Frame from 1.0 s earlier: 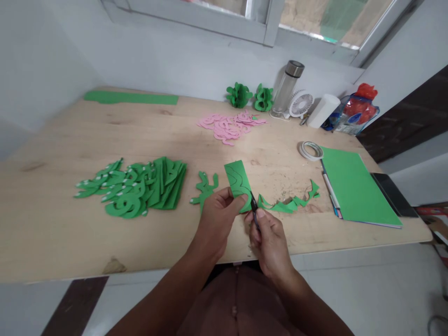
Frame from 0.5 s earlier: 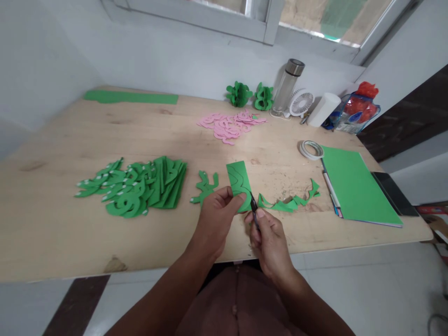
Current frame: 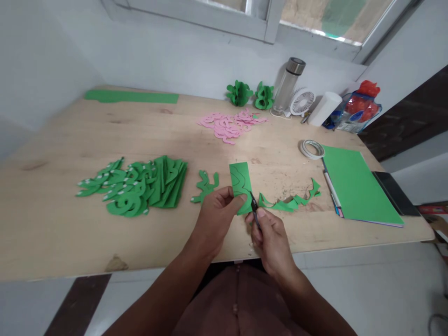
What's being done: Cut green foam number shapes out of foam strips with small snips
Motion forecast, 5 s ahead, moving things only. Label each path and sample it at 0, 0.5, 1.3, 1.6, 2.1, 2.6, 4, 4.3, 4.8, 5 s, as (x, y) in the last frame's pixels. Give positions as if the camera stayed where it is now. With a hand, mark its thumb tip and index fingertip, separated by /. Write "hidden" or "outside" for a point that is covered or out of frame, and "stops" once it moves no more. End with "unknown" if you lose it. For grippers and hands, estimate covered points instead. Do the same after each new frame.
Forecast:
green foam piece with drawn outline: (242, 187) (241, 187) (242, 189) (242, 189) (241, 191) (240, 192) hidden (240, 199) stops
left hand: (250, 196)/(251, 199) (249, 197)/(246, 203) (247, 198)/(247, 204) (247, 198)/(245, 205) (246, 199)/(241, 208) (245, 200)/(238, 208) unknown
right hand: (260, 207)/(246, 224) (258, 209)/(247, 227) (257, 209)/(245, 226) (257, 208)/(246, 224) (256, 209)/(245, 227) (255, 211)/(245, 228) (252, 212)/(246, 233) stops

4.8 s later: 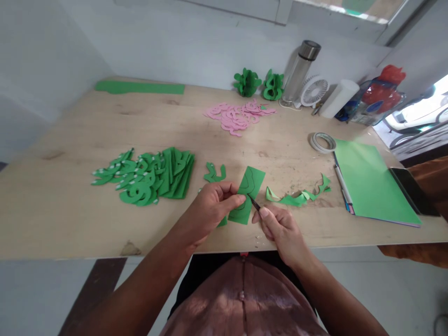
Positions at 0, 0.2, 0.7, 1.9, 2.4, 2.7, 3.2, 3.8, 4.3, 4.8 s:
green foam piece with drawn outline: (248, 193) (248, 194) (249, 191) (247, 204) (249, 201) (251, 202) (254, 201) stops
small black snips: (256, 206) (256, 206) (259, 204) (265, 216) stops
left hand: (248, 198)/(246, 206) (249, 198)/(244, 206) (248, 196)/(241, 203) (255, 210)/(246, 212) (260, 212)/(255, 215) (261, 214)/(256, 222) (259, 209)/(252, 216) (259, 206)/(256, 210) stops
right hand: (259, 206)/(254, 226) (260, 206)/(254, 226) (263, 205)/(258, 223) (262, 212)/(259, 233) (261, 217)/(253, 232) (261, 218)/(255, 232) (266, 212)/(258, 230) (264, 213)/(264, 232) (264, 213)/(261, 232) (263, 213)/(264, 235)

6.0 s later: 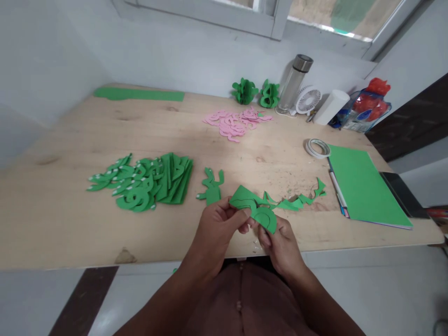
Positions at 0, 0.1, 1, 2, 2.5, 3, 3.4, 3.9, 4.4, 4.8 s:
green foam piece with drawn outline: (253, 207) (253, 207) (253, 207) (251, 208) (252, 209) (250, 210) (247, 211) (248, 211) (246, 212) (245, 214)
small black snips: (260, 224) (260, 224) (260, 224) (260, 226) (260, 227) (260, 223) (256, 214) stops
left hand: (254, 210)/(251, 216) (254, 210)/(251, 215) (254, 210)/(251, 214) (251, 210)/(247, 216) (251, 211)/(248, 217) (249, 210)/(245, 217) (248, 205)/(238, 209) (249, 203)/(241, 207) (248, 204)/(239, 208) (247, 206)/(237, 210)

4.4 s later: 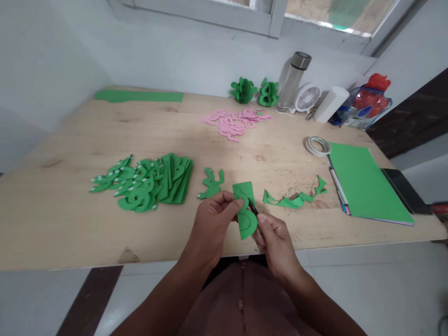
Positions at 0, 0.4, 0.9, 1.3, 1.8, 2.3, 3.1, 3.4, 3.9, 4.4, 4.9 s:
green foam piece with drawn outline: (246, 210) (245, 212) (245, 213) (244, 213) (245, 216) (243, 218) (242, 219) (242, 218) (247, 219) (249, 219) (250, 222)
left hand: (248, 202)/(239, 206) (247, 204)/(237, 208) (247, 204)/(238, 209) (248, 204)/(238, 209) (249, 205)/(240, 212) (248, 207)/(239, 213) (247, 207)/(240, 213) (247, 204)/(241, 213) (251, 205)/(244, 214) (251, 208)/(245, 220) (248, 205)/(243, 210)
right hand: (259, 213)/(261, 238) (258, 213)/(261, 238) (258, 214)/(261, 239) (257, 214)/(261, 239) (257, 214)/(260, 239) (257, 213)/(259, 238) (257, 213)/(251, 236) (258, 213)/(249, 233) (258, 214)/(261, 237) (259, 215)/(262, 240) (259, 215)/(263, 240)

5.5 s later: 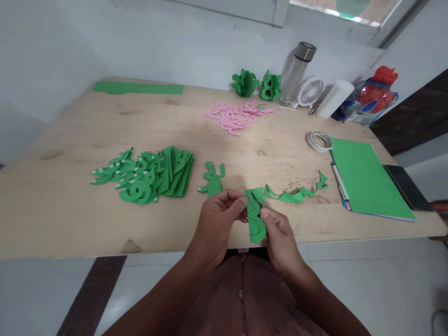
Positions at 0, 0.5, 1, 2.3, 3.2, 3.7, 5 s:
green foam piece with drawn outline: (255, 215) (256, 214) (256, 214) (257, 215) (255, 215) (253, 214) (245, 218)

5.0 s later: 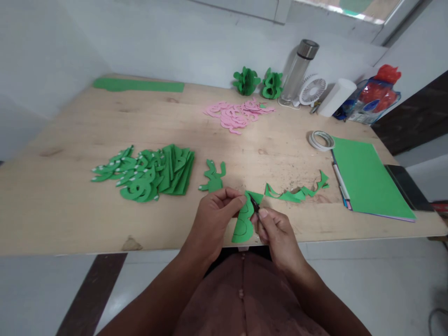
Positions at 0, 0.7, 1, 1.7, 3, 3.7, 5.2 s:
green foam piece with drawn outline: (246, 217) (241, 220) (241, 220) (239, 216) (233, 182) (241, 179) (244, 180)
small black snips: (256, 208) (255, 208) (255, 208) (261, 207) (272, 192) (258, 202) (260, 200)
left hand: (249, 199)/(244, 202) (250, 200)/(245, 205) (250, 200)/(244, 205) (249, 196)/(244, 201) (241, 185)/(237, 189) (248, 181)/(242, 183) (250, 183)/(246, 185)
right hand: (260, 207)/(251, 227) (260, 207)/(250, 226) (260, 208)/(250, 226) (265, 203)/(253, 219) (275, 187)/(259, 195) (262, 198)/(249, 209) (265, 195)/(253, 210)

